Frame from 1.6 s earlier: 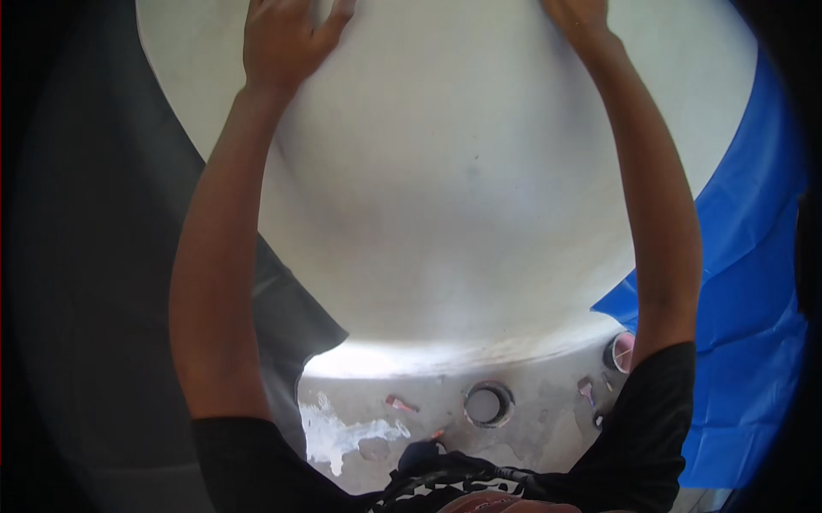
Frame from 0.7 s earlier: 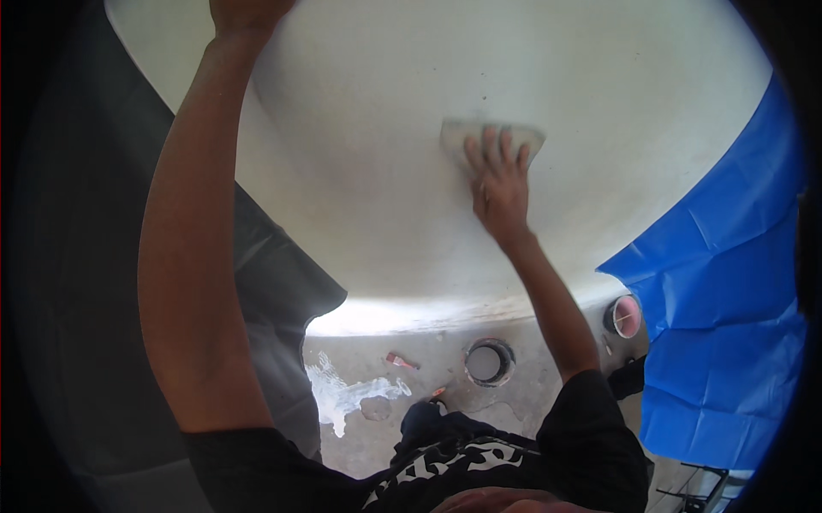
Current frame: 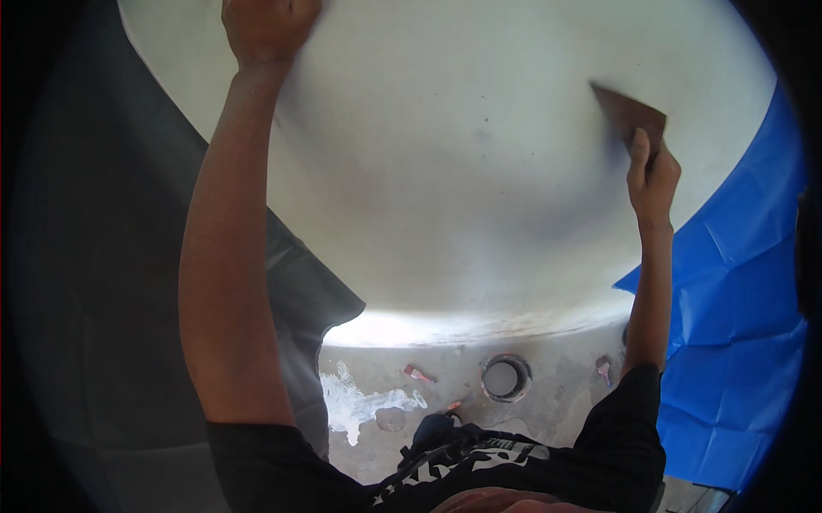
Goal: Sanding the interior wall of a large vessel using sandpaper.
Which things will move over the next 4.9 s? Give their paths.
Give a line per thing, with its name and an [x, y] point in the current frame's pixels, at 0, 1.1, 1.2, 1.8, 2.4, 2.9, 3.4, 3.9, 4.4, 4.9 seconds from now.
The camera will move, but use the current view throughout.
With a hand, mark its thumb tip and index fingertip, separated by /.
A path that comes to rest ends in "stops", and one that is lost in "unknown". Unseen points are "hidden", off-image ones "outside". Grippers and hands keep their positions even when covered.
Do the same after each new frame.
folded sheet of sandpaper: [635, 119] [525, 239] [556, 216] [490, 212] [474, 235] [486, 291] [375, 99] [380, 115] [455, 167] hidden
right hand: [644, 132]/[643, 125] [524, 245]/[519, 240] [552, 225]/[546, 216] [483, 226]/[491, 225] [473, 246]/[483, 243] [486, 302]/[481, 286] [356, 128]/[322, 89] [357, 145]/[317, 105] [445, 210]/[402, 159] unknown

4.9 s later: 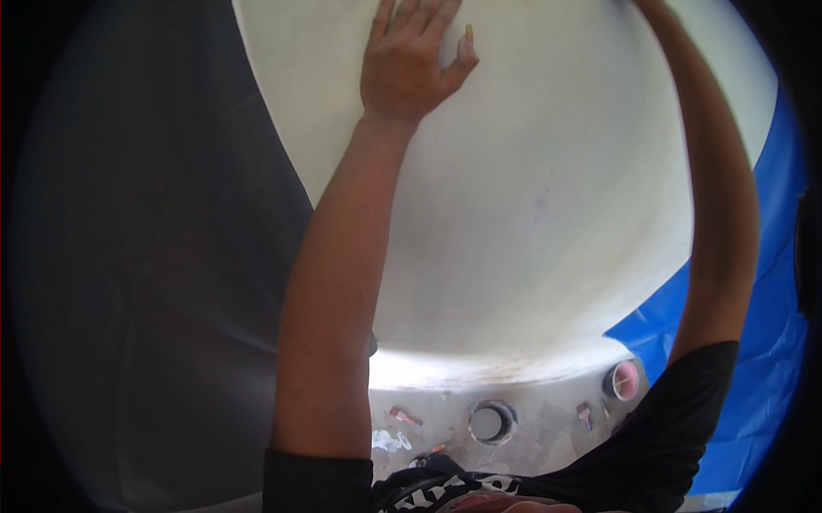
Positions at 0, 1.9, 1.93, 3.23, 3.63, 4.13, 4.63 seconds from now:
folded sheet of sandpaper: hidden [701, 21] [700, 19] [505, 234] [631, 60] [562, 93] [489, 269]
left hand: [471, 36]/outside [476, 52]/outside [476, 52]/outside [477, 76]/[468, 21] [461, 79]/[459, 27] [471, 79]/[474, 31] [478, 77]/[476, 28]

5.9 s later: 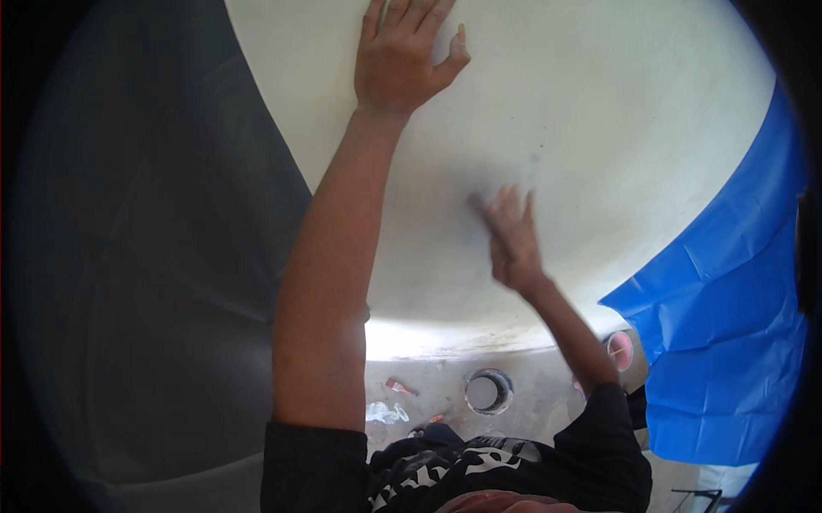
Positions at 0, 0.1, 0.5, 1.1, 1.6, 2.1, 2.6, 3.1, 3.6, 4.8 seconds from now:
folded sheet of sandpaper: [498, 218] [567, 147] [518, 117] hidden hidden [604, 104] [498, 284] [625, 58] [442, 227] [466, 209]
left hand: [457, 30]/outside [456, 34]/outside [440, 29]/outside [446, 32]/outside [420, 26]/outside [419, 31]/outside [407, 41]/outside [413, 33]/outside unknown
right hand: [489, 239]/[486, 201] [537, 166]/[547, 120] [498, 151]/[490, 98] [697, 6]/[694, 2] outside [574, 117]/[588, 81] [503, 291]/[508, 260] [583, 36]/[600, 6] [430, 252]/[421, 217] [503, 178]/[483, 177]

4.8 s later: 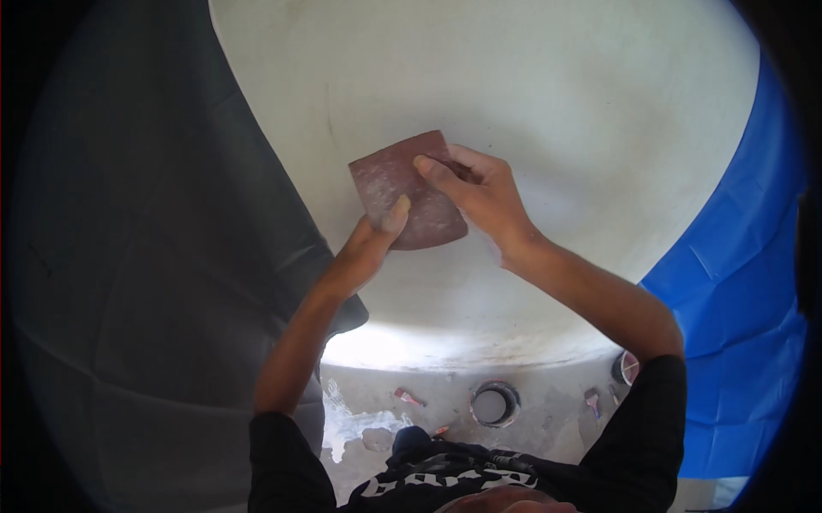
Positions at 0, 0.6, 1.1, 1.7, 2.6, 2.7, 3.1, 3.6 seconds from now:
folded sheet of sandpaper: [407, 191] [339, 57] [366, 86] [369, 111] [343, 169] [335, 118] [365, 118] [389, 192]
left hand: [369, 185]/[402, 185] [360, 70]/[346, 29] [421, 88]/[382, 51] [406, 115]/[396, 82] [353, 179]/[331, 153] [378, 120]/[359, 88] [393, 124]/[390, 90] [403, 213]/[417, 176]
right hand: [424, 159]/[419, 163] outside outside stops

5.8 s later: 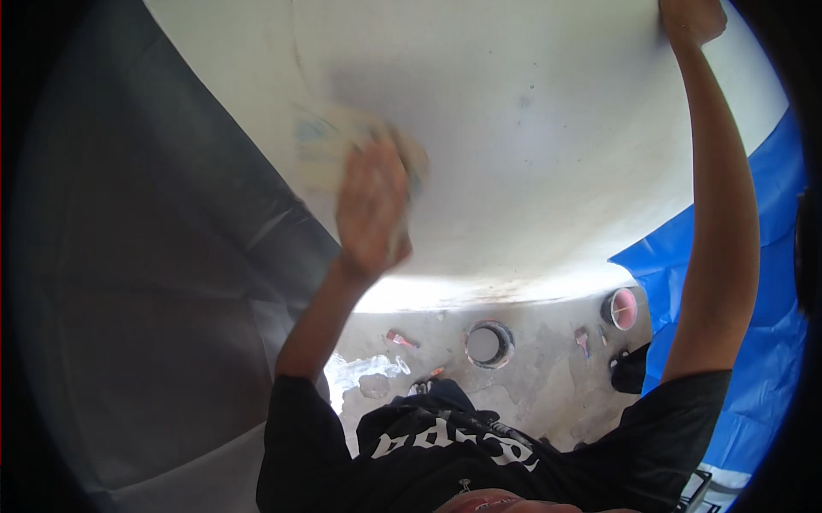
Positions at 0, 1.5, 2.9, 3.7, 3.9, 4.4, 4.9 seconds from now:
folded sheet of sandpaper: [360, 154] [406, 125] [451, 155] [624, 22] hidden outside hidden
left hand: [410, 198]/[412, 165] [405, 168]/[439, 130] [469, 187]/[482, 159] outside unknown

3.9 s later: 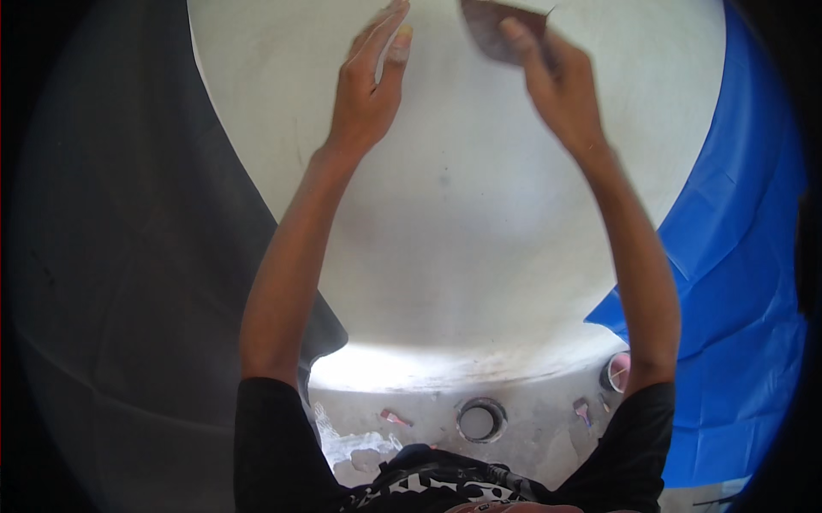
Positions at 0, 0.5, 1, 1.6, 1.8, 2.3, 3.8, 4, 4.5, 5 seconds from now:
folded sheet of sandpaper: [503, 31] [562, 31] [552, 21] [538, 8] [544, 8] hidden outside [487, 16] [432, 204] [421, 73]
left hand: [411, 42]/[415, 13] [440, 95]/[424, 54] [431, 103]/[421, 61] [374, 84]/[383, 48] [365, 85]/[372, 49] [366, 88]/[375, 52] [375, 91]/[379, 54] [373, 102]/[375, 60] [361, 104]/[348, 63] [355, 103]/[348, 69]
right hand: [518, 34]/[511, 23] outside outside outside outside outside outside [457, 17]/outside [423, 229]/[407, 193] [415, 103]/[395, 66]

